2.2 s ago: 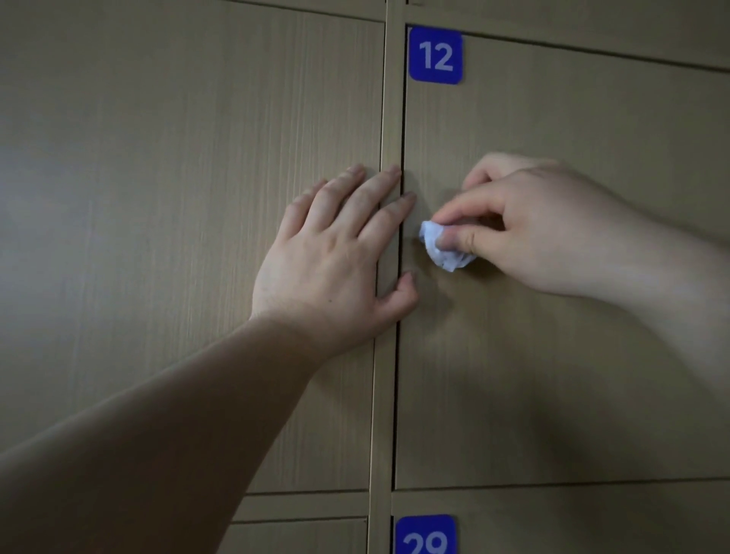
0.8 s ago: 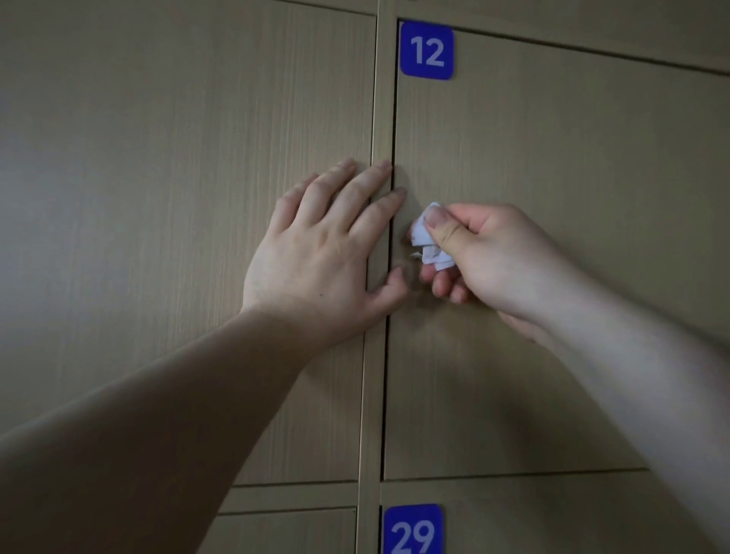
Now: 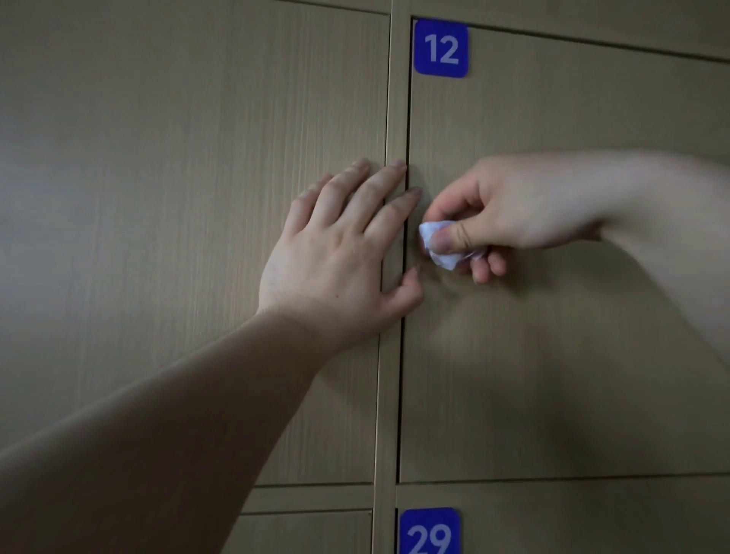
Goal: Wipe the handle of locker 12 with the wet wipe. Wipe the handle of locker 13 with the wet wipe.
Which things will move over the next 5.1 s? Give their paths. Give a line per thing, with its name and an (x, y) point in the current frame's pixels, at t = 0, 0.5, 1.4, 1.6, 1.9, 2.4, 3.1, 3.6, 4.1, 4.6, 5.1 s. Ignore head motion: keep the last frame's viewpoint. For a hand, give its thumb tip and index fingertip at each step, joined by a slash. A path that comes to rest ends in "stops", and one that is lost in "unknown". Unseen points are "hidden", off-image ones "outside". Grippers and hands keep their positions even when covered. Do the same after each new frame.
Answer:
crumpled white wet wipe: (443, 246) (441, 237) (454, 231) (455, 236) (460, 235) (448, 242) (455, 256) (483, 235) (598, 262) outside outside
left hand: (413, 263)/(403, 188) (414, 264)/(402, 188) (413, 264)/(401, 187) (413, 265)/(401, 188) (412, 265)/(400, 188) (414, 265)/(400, 187) (417, 264)/(402, 187) (414, 266)/(400, 189) (469, 262)/(451, 179) outside outside
right hand: (422, 244)/(432, 257) (434, 224)/(426, 244) (435, 204)/(432, 238) (439, 222)/(448, 248) (434, 226)/(445, 229) (432, 240)/(442, 240) (432, 246)/(454, 241) (477, 211)/(480, 230) (585, 241)/(582, 257) outside outside

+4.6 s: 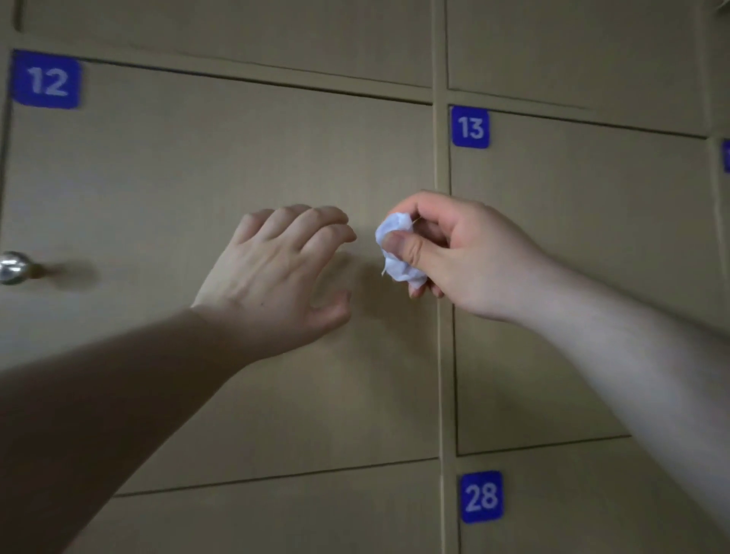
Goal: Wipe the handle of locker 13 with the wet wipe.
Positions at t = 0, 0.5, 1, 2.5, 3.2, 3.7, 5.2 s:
crumpled white wet wipe: (398, 248) (528, 268) (492, 267) (492, 262) (481, 266) (482, 268) (484, 277)
left hand: (345, 295)/(338, 237) (457, 294)/(450, 238) (454, 291)/(450, 232) stops
right hand: (382, 234)/(382, 244) (520, 255)/(514, 264) (495, 253)/(488, 258) (495, 261)/(491, 269) (476, 276)/(474, 252) (468, 265)/(472, 268) (463, 253)/(464, 269)

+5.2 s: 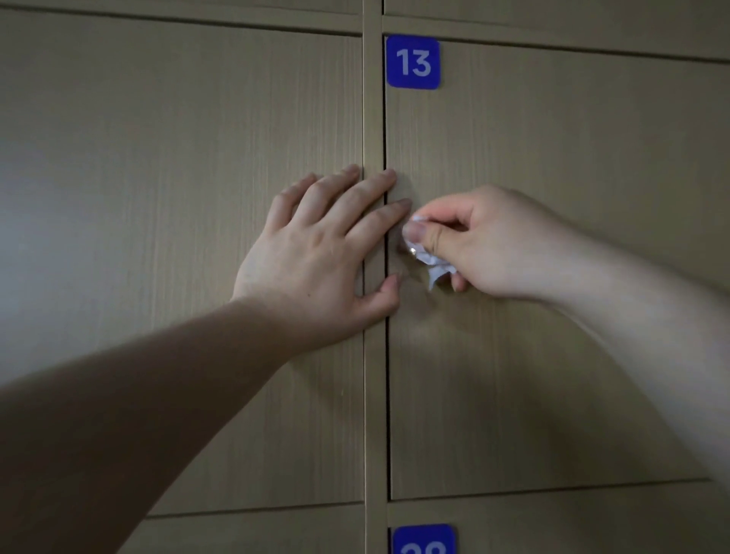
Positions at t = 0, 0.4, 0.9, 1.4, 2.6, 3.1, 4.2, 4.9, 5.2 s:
crumpled white wet wipe: (430, 255) (425, 251) (419, 249) (430, 250) (434, 244) (434, 247) (428, 256) (431, 249) (441, 238)
right hand: (398, 221)/(404, 244) (399, 237)/(404, 244) (398, 222)/(403, 248) (423, 237)/(410, 228) (427, 211)/(415, 238) (405, 251)/(397, 235) (407, 266)/(404, 226) (422, 235)/(411, 242) (446, 215)/(439, 233)

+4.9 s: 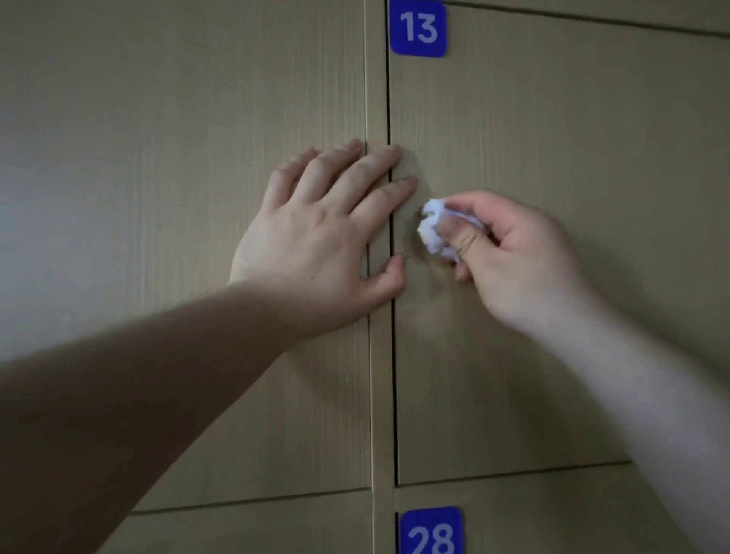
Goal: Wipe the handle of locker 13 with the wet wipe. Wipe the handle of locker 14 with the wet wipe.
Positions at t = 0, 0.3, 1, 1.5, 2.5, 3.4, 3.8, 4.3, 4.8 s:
crumpled white wet wipe: (440, 230) (450, 218) (438, 231) (431, 224) (437, 246) outside outside outside outside
left hand: (399, 253)/(400, 172) (399, 253)/(398, 175) (403, 254)/(397, 177) (398, 257)/(393, 179) (423, 272)/(399, 188) outside outside outside outside
right hand: (431, 216)/(420, 222) (455, 194)/(448, 213) (445, 214)/(440, 237) (413, 212)/(412, 221) (422, 240)/(440, 242) outside outside outside outside

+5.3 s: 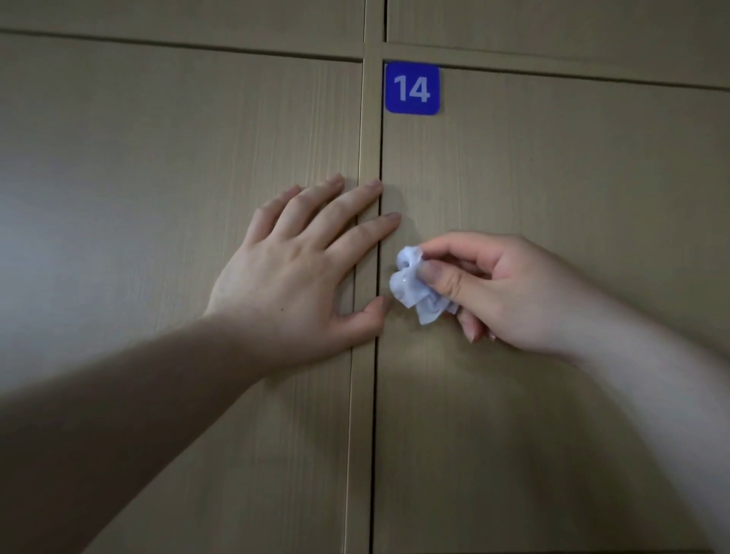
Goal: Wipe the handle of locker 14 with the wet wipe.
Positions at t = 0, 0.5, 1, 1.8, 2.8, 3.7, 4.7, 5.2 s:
crumpled white wet wipe: (419, 286) (436, 258) (416, 272) (405, 276) (418, 279) (437, 282) (423, 282) (426, 282)
right hand: (415, 261)/(402, 273) (443, 238)/(440, 273) (405, 270)/(397, 268) (390, 269)/(398, 278) (413, 246)/(405, 270) (438, 257)/(436, 289) (407, 264)/(406, 283) (408, 292)/(398, 267)

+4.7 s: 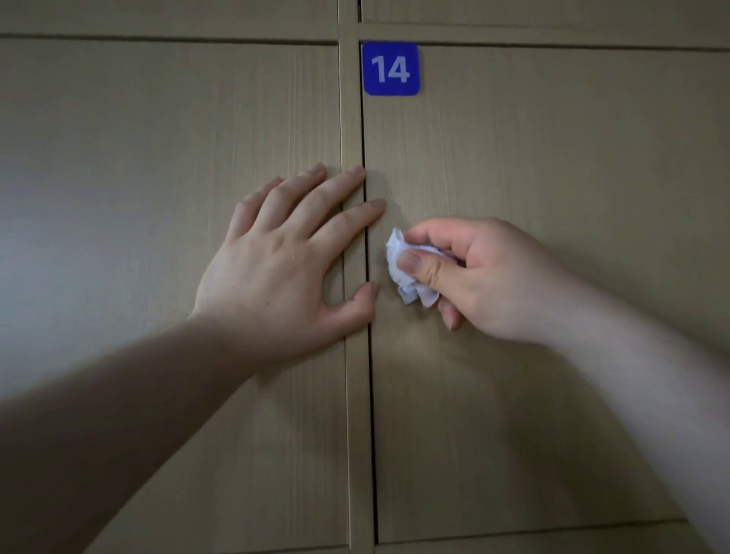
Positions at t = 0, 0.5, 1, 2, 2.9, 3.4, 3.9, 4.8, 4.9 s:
right hand: (395, 251)/(395, 270) (398, 279)/(386, 255) (400, 281)/(392, 249) (421, 241)/(402, 268) (392, 252)/(385, 256) (380, 240)/(386, 261) (385, 244)/(390, 267) (363, 252)/(380, 276) (376, 250)/(380, 271)

